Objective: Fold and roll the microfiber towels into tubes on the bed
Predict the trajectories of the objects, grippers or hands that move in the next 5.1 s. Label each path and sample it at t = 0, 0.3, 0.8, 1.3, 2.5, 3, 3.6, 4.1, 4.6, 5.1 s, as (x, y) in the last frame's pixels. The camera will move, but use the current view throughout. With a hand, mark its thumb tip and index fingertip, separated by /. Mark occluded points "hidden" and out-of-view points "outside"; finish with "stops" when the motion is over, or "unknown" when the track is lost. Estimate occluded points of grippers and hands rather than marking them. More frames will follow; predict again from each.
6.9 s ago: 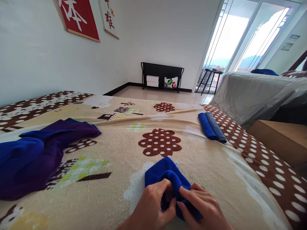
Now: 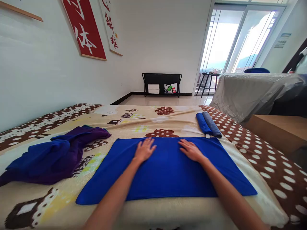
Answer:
blue microfiber towel: (166, 166) (166, 167) (169, 165) (169, 166) (168, 165) (168, 166) (169, 166) (170, 164) (170, 165) (195, 146)
left hand: (154, 146)/(154, 139) (122, 144)/(119, 139) (167, 144)/(167, 138) (128, 145)/(126, 139) (107, 181)/(97, 173) (154, 144)/(153, 138) (119, 165)/(119, 155) (165, 139)/(165, 138) (169, 137)/(167, 135) (144, 96)/(143, 96)
right hand: (180, 149)/(178, 142) (209, 142)/(209, 138) (170, 145)/(167, 139) (209, 146)/(209, 141) (236, 184)/(237, 173) (191, 145)/(190, 139) (239, 182)/(235, 168) (186, 205)/(181, 190) (176, 194)/(170, 190) (257, 127)/(256, 114)

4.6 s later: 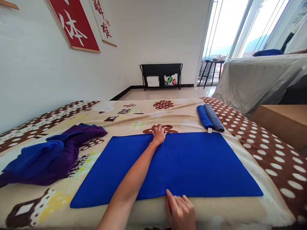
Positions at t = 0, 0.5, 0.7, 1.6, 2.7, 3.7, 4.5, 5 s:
blue microfiber towel: (166, 164) (188, 153) (165, 123) (152, 140) (157, 155) (157, 160) (161, 163) (161, 162)
left hand: (167, 134)/(166, 131) (131, 91)/(130, 91) (95, 77)/(92, 72) (123, 156)/(123, 151) (123, 187)/(126, 182) (143, 184)/(143, 166) (140, 131)/(140, 131) (141, 131)/(141, 131)
right hand: (171, 197)/(165, 192) (274, 133)/(273, 113) (286, 51)/(269, 60) (189, 148)/(187, 145) (194, 176)/(192, 170) (175, 181)/(173, 164) (177, 128)/(178, 129) (177, 128)/(179, 130)

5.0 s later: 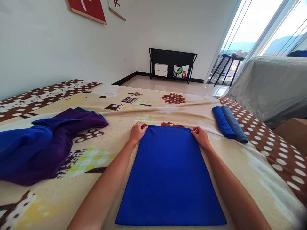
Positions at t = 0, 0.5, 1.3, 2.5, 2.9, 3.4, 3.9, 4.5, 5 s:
left hand: (148, 127)/(148, 127) (144, 124)/(146, 125) (154, 132)/(153, 124) (151, 204)/(161, 183) (154, 214)/(160, 191) (118, 217)/(135, 209) (131, 226)/(147, 213) (112, 225)/(128, 205) (112, 220)/(122, 212)
right hand: (191, 130)/(193, 132) (191, 127)/(191, 128) (185, 133)/(188, 125) (198, 205)/(194, 187) (203, 211)/(198, 192) (224, 219)/(213, 209) (212, 228)/(200, 220) outside/(210, 211) (225, 219)/(219, 214)

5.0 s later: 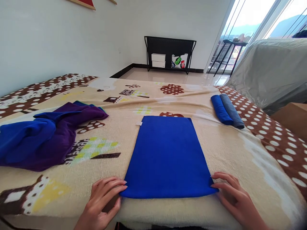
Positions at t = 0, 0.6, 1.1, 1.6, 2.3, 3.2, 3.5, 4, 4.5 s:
left hand: (118, 194)/(127, 188) (123, 182)/(124, 181) (135, 180)/(129, 186) (148, 193)/(156, 183) (126, 195)/(135, 179) (114, 192)/(126, 185) (114, 197)/(123, 194) (124, 185)/(126, 184) (131, 196)/(139, 184)
right hand: (218, 191)/(213, 187) (214, 182)/(214, 177) (203, 181)/(209, 181) (196, 196)/(189, 181) (213, 196)/(205, 179) (225, 190)/(212, 183) (225, 199)/(216, 191) (212, 181)/(209, 177) (213, 193)/(201, 179)

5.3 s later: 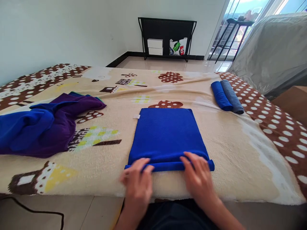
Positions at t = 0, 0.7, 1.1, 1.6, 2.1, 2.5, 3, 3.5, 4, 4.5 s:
left hand: (149, 172)/(155, 165) (162, 168)/(165, 152) (132, 171)/(134, 161) (130, 169)/(130, 168) (128, 167)/(127, 166) stops
right hand: (185, 167)/(178, 159) (175, 165)/(172, 150) (207, 167)/(204, 156) (209, 165)/(208, 165) stops

